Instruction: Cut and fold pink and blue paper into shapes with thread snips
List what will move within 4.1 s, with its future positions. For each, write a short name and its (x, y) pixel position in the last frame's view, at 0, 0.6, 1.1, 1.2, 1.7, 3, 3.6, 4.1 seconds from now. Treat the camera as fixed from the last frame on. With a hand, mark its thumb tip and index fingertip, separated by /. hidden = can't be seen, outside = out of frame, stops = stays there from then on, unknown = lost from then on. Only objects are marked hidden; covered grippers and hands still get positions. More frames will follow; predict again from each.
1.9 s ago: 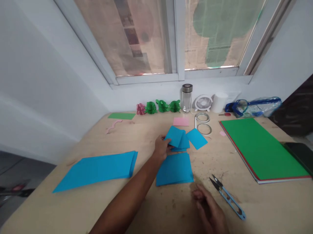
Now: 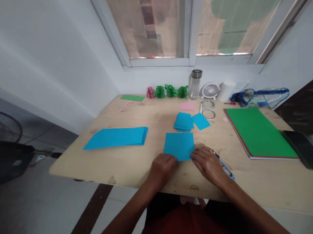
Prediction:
blue paper rectangle: (179, 148) (192, 172) (195, 176) (195, 172) (196, 170) stops
left hand: (177, 163)/(179, 164) (175, 180)/(179, 180) (181, 186)/(187, 185) (183, 181)/(185, 180) (192, 192)/(196, 179) (198, 197)/(198, 175) stops
right hand: (193, 161)/(188, 158) (202, 181)/(193, 174) (206, 193)/(199, 187) (207, 190)/(203, 188) (206, 179)/(207, 185) (206, 177)/(207, 180) (206, 177)/(207, 182) (208, 178)/(209, 172)

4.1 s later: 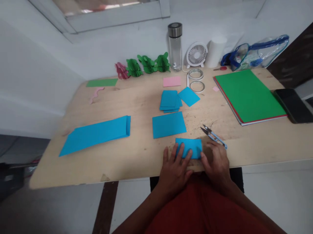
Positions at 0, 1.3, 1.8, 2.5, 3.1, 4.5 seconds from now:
left hand: (193, 171)/(192, 152) (192, 170)/(192, 153) (193, 170)/(192, 153) (192, 170)/(192, 153) (193, 170)/(192, 153) (165, 143)/(167, 138)
right hand: (201, 154)/(202, 148) (201, 168)/(198, 155) (196, 162)/(197, 147) (198, 168)/(195, 152) (202, 172)/(198, 156) (200, 166)/(197, 154)

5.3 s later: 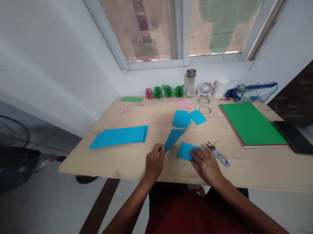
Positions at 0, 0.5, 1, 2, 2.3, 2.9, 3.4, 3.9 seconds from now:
blue paper rectangle: (189, 152) (190, 151) (188, 142) stops
blue paper rectangle: (174, 137) (209, 172) (212, 170) (201, 165) (200, 167) (201, 169) (200, 178) (198, 171)
left hand: (163, 149)/(165, 150) (178, 163)/(183, 157) (185, 150)/(188, 147) (185, 172)/(188, 174) (186, 173)/(187, 170) (192, 183)/(191, 167) (187, 186)/(191, 187) (184, 180)/(183, 165)
right hand: (192, 160)/(189, 154) (219, 173)/(214, 168) (224, 177)/(218, 168) (209, 171)/(207, 176) (211, 171)/(215, 181) (210, 173)/(213, 181) (216, 192)/(208, 187) (209, 178)/(212, 186)

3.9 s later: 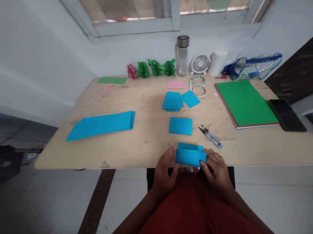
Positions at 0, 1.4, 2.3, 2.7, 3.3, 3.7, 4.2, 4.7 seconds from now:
left hand: (177, 166)/(174, 152) (186, 167)/(188, 154) (188, 169)/(188, 154) (188, 169)/(188, 154) (187, 168)/(187, 154) (186, 168)/(187, 153) (173, 169)/(177, 152) (181, 175)/(183, 160)
right hand: (202, 161)/(204, 168) (199, 153)/(203, 162) (195, 173)/(189, 163) (195, 170)/(187, 161) (196, 170)/(188, 163) (202, 171)/(194, 163) (207, 173)/(199, 164) (206, 172)/(198, 164)

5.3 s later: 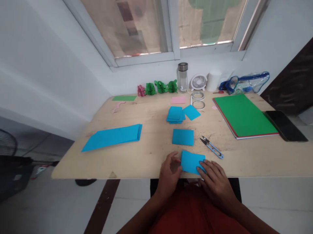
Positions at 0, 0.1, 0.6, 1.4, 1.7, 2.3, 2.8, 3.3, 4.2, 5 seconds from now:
blue paper rectangle: (193, 162) (193, 163) (184, 140) (184, 141) (184, 141) (185, 141) (188, 140) (188, 136) (187, 141) (184, 143)
left hand: (179, 168)/(178, 154) (181, 166)/(179, 153) (172, 139)/(169, 129) (172, 141)/(170, 132) (173, 142)/(171, 133) (176, 144)/(175, 141) (173, 146)/(176, 144) (175, 147)/(178, 144) (178, 146)/(179, 142) (181, 150)/(180, 147)
right hand: (202, 179)/(196, 170) (201, 178)/(195, 168) (193, 145)/(192, 132) (188, 138)/(187, 135) (189, 138)/(188, 139) (188, 139)/(187, 141) (194, 132)/(196, 139) (193, 135)/(192, 137) (192, 144)/(192, 148) (189, 150)/(193, 134)

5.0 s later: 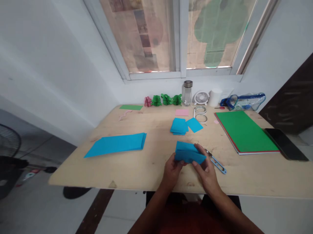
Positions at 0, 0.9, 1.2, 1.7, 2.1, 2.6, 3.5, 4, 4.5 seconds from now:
blue paper rectangle: (189, 153) (186, 163) (189, 172) (188, 180) (186, 183) (184, 178) (187, 160) stops
blue paper rectangle: (189, 153) (186, 163) (189, 172) (188, 180) (186, 183) (184, 178) (187, 160) stops
light blue thread snips: (216, 162) (216, 162) (216, 162) (216, 162) (216, 162) (216, 162) (216, 162) (214, 160) (216, 155)
left hand: (186, 161)/(184, 158) (182, 162)/(177, 152) (185, 166)/(184, 151) (188, 168)/(184, 175) (185, 168)/(179, 177) (182, 167)/(174, 175) (193, 175)/(195, 162) (194, 175)/(197, 165) (192, 173)/(201, 169)
right hand: (194, 161)/(198, 146) (188, 162)/(195, 147) (190, 157)/(189, 157) (187, 165)/(191, 171) (187, 166)/(195, 175) (192, 164)/(200, 176) (201, 160)/(200, 170) (217, 165)/(214, 159) (219, 160)/(215, 153)

